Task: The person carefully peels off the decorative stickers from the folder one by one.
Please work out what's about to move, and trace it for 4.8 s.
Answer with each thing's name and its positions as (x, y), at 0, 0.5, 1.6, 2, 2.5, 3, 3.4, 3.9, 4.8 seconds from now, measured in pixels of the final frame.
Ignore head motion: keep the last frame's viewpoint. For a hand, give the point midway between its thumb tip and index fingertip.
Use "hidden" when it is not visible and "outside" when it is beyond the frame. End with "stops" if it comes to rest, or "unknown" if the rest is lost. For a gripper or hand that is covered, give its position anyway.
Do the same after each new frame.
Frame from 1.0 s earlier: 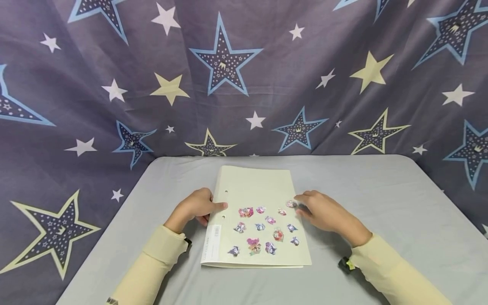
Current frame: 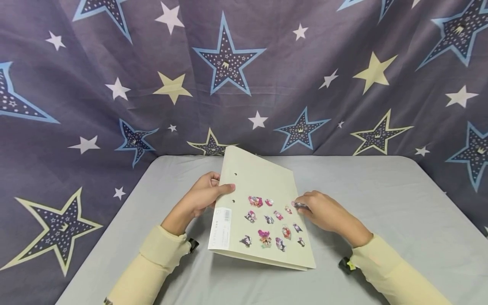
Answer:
pale pink and white sticker: (295, 204) (293, 204) (293, 205) (294, 204) hidden hidden hidden (314, 204) (304, 206)
right hand: (291, 206) (290, 208) (289, 208) (291, 206) (302, 196) (311, 198) (311, 197) (314, 202) (300, 199)

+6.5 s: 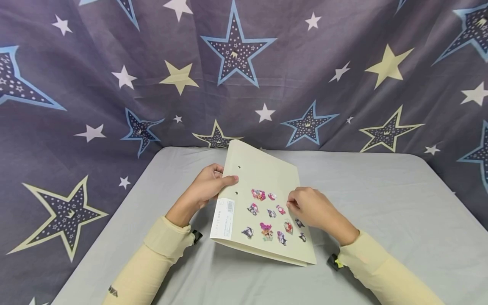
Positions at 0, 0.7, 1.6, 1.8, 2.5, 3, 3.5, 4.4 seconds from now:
right hand: (283, 205) (289, 203) (304, 195) (312, 194) (312, 204) (306, 205) (301, 213) (294, 225)

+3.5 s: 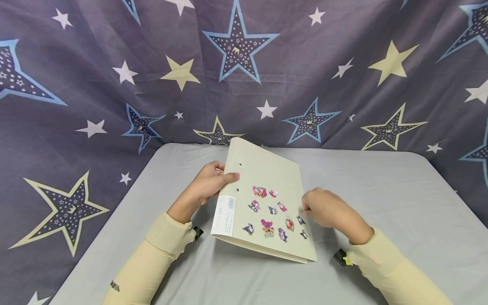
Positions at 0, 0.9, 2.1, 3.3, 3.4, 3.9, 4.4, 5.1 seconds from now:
small purple and white cartoon sticker: (300, 220) (298, 221) hidden (301, 212) (301, 211) hidden hidden (320, 201)
right hand: (302, 211) (295, 222) (296, 223) (300, 213) (301, 213) (310, 202) (317, 198) (318, 198)

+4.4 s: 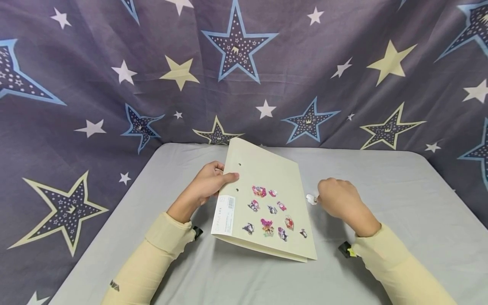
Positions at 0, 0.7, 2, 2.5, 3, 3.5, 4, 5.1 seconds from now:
right hand: (316, 197) (317, 197) (307, 222) (303, 234) (302, 232) (301, 229) (303, 229) (306, 221)

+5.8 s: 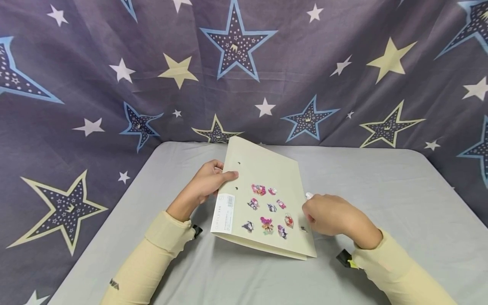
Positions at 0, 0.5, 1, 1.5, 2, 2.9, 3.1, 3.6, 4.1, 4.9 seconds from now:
small dark purple cartoon sticker: (303, 228) (302, 228) (302, 227) (304, 223) (311, 209) (313, 221) stops
right hand: (309, 221) (304, 225) (305, 223) (307, 219) (315, 207) (310, 200) (304, 198) (282, 188) (266, 191) (266, 193)

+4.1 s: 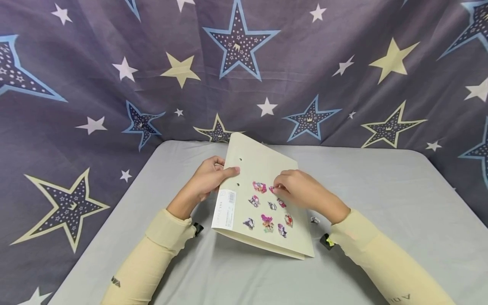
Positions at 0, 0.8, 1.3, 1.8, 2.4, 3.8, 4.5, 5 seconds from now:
small pink cartoon sticker: (272, 189) (271, 189) (270, 189) (272, 188) (276, 187) (310, 192) hidden hidden
right hand: (268, 191) (267, 192) (268, 192) (271, 191) (275, 189) (310, 190) (299, 184) (277, 181)

